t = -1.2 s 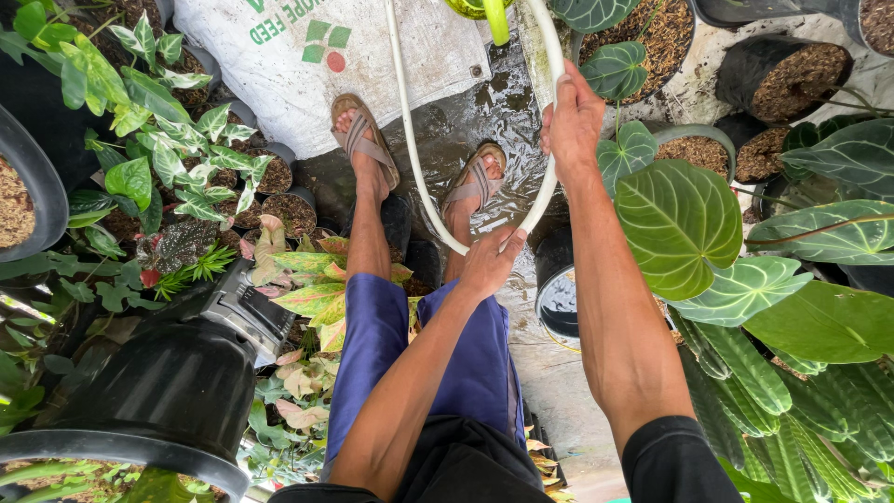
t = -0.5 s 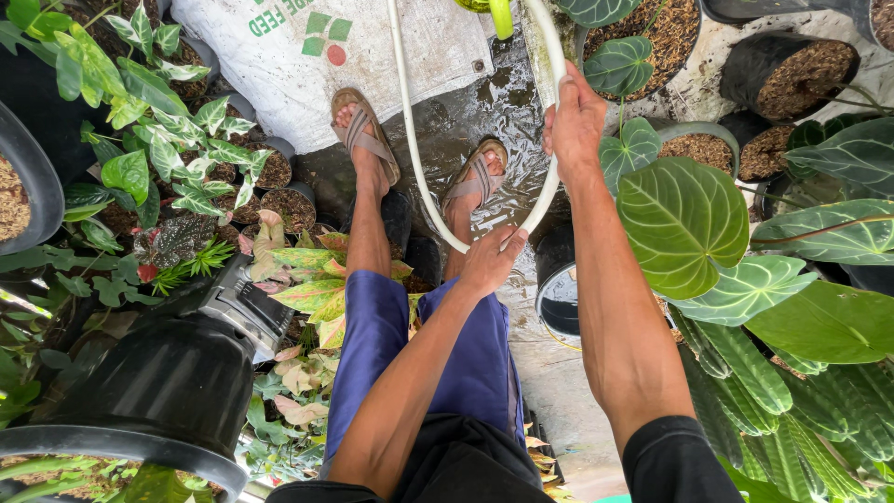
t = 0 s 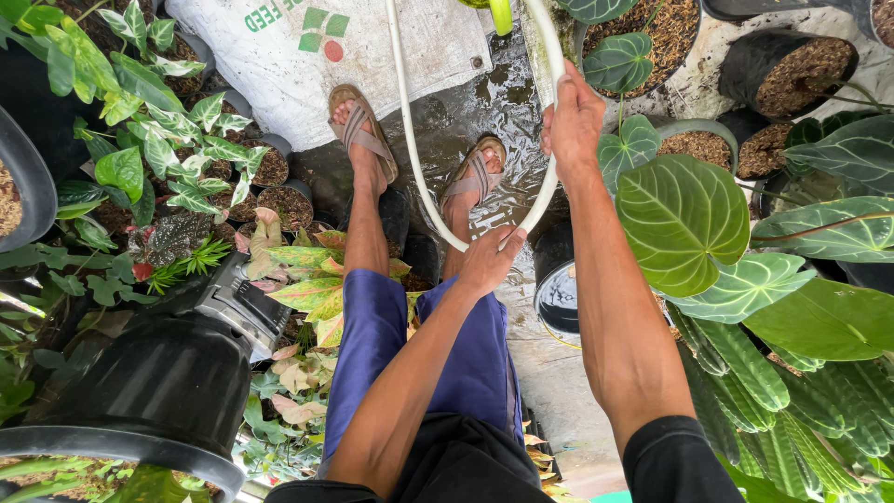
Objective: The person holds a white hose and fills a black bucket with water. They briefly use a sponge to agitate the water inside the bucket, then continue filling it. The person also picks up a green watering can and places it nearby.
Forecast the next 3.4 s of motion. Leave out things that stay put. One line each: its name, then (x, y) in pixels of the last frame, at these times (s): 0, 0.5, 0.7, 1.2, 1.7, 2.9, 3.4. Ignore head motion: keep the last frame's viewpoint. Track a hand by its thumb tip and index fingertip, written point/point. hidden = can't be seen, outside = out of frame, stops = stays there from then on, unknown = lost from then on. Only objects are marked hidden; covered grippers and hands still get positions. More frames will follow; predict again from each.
right hand: (566, 82)/(562, 61) (563, 80)/(558, 58) (564, 80)/(559, 57) (568, 79)/(563, 57) (570, 81)/(567, 57) (581, 85)/(580, 60) (585, 88)/(584, 64)

